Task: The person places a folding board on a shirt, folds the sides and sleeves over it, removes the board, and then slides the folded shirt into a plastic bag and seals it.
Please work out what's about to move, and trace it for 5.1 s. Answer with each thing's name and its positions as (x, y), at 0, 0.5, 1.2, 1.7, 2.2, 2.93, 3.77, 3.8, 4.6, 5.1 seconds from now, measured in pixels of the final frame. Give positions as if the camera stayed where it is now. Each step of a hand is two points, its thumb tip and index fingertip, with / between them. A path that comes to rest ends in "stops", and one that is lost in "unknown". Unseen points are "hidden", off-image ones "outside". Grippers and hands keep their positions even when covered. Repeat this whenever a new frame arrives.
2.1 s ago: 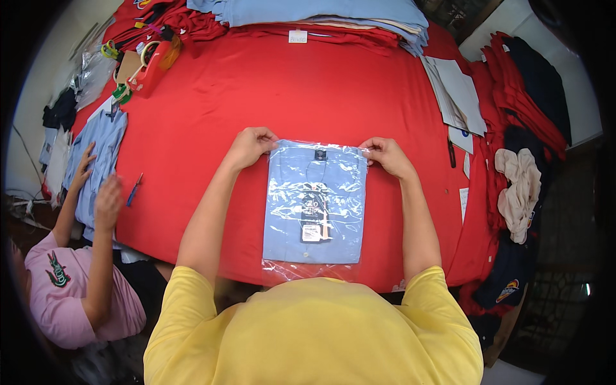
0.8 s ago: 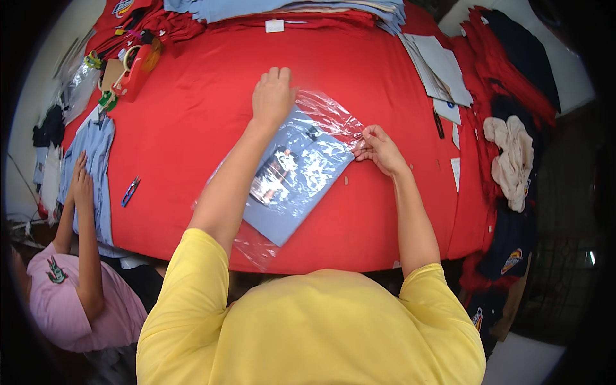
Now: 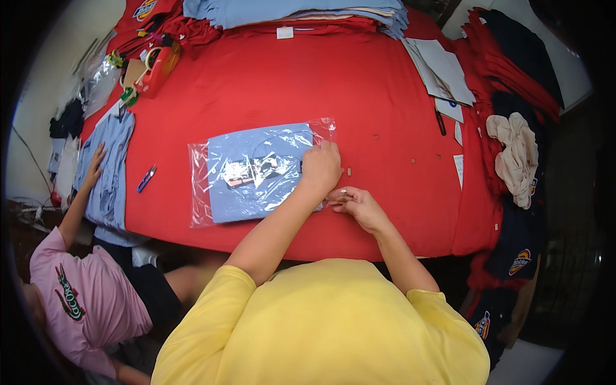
folded light blue shirt in clear plastic bag: (263, 173) (265, 175) (240, 186) (239, 175) (236, 176) (235, 174) (238, 175) (238, 174) (244, 162) (304, 128)
left hand: (343, 161)/(329, 152) (346, 183)/(347, 167) (327, 204)/(323, 197) (325, 207)/(310, 179) (302, 212)/(281, 188) (284, 233)/(287, 218) (258, 192)/(255, 174) (259, 191)/(256, 174) (280, 189)/(279, 168) (325, 180)/(325, 158)
right hand: (342, 199)/(332, 191) (323, 170)/(311, 172) (291, 185)/(285, 177) (283, 182)/(281, 176) (283, 181)/(283, 177) (284, 181)/(281, 175) (275, 197)/(280, 176) (275, 199)/(280, 175) (289, 176)/(284, 170) (329, 169)/(314, 157)

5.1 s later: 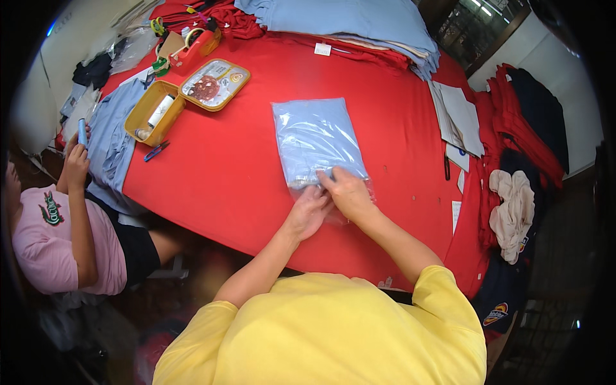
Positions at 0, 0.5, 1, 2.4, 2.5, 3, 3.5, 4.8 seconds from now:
folded light blue shirt in clear plastic bag: (318, 144) (311, 158) (312, 155) (314, 145) (314, 144) (311, 147) (313, 146) (317, 150)
left hand: (326, 197)/(330, 177) (283, 216)/(280, 195) (291, 213)/(299, 199) (284, 204)/(300, 193) (284, 206)/(300, 192) (283, 206)/(296, 189) (283, 206)/(299, 198) (287, 211)/(299, 203)
right hand: (332, 188)/(320, 174) (316, 207)/(304, 194) (313, 217)/(307, 193) (280, 134)/(287, 109) (286, 128)/(297, 102) (315, 147)/(335, 121) (340, 151)/(347, 132) (381, 204)/(369, 186)

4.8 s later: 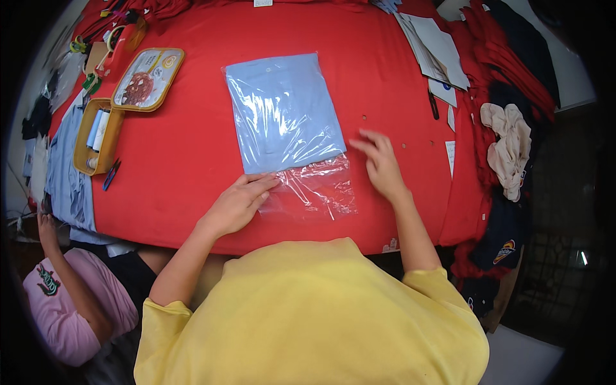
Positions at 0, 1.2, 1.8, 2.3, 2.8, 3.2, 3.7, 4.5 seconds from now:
left hand: (266, 195)/(276, 180) (260, 177)/(271, 174) (256, 168)/(254, 160) (235, 138)/(237, 142) (245, 137)/(239, 147) (243, 143)/(234, 159) (249, 139)/(241, 137) (244, 134)/(243, 126)
right hand: (371, 159)/(354, 142) (353, 168)/(351, 155) (348, 130)/(343, 134) (346, 119)/(344, 122) (336, 116)/(344, 125) (353, 108)/(353, 112) (336, 101)/(338, 103) (333, 99)/(335, 100)

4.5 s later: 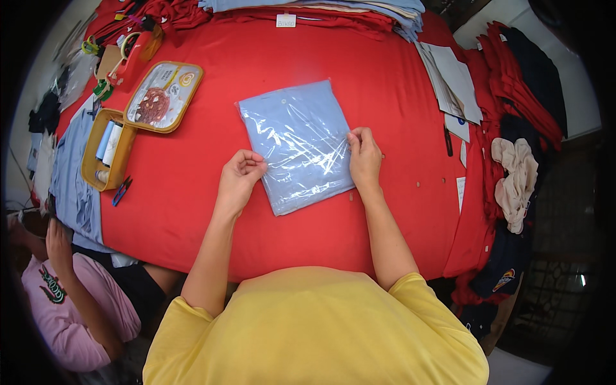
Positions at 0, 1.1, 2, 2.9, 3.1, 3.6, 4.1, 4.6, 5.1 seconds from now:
left hand: (262, 167)/(261, 158) (256, 164)/(245, 157) (312, 114)/(317, 108) (265, 186)/(263, 171) (264, 190)/(271, 168) (264, 193)/(271, 171) (287, 175)/(295, 158) (315, 174)/(324, 155) (315, 171)/(321, 151)
right hand: (351, 135)/(353, 135) (350, 133)/(361, 135) (258, 172)/(270, 131) (265, 157)/(273, 120) (267, 161)/(273, 123) (296, 155)/(321, 101) (353, 121)/(360, 127) (339, 133)/(356, 135) (340, 131)/(355, 133)

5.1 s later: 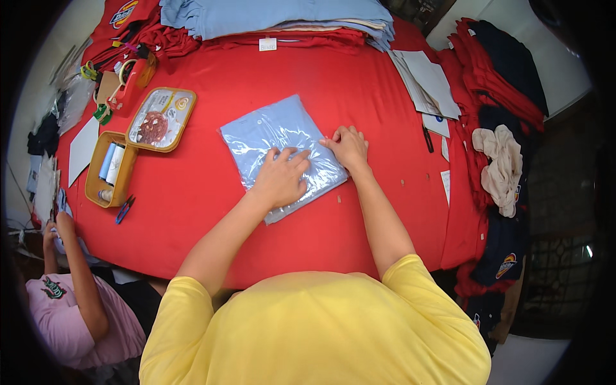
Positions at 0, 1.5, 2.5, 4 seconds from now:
folded light blue shirt in clear plastic bag: (283, 157) (286, 205) (287, 220) (280, 196)
left hand: (303, 180)/(307, 161) (243, 199)/(246, 192) (257, 219)/(259, 207) (243, 192)/(237, 167)
right hand: (323, 141)/(337, 142) (326, 176)/(321, 179) (325, 196)/(321, 177) (334, 163)/(306, 170)

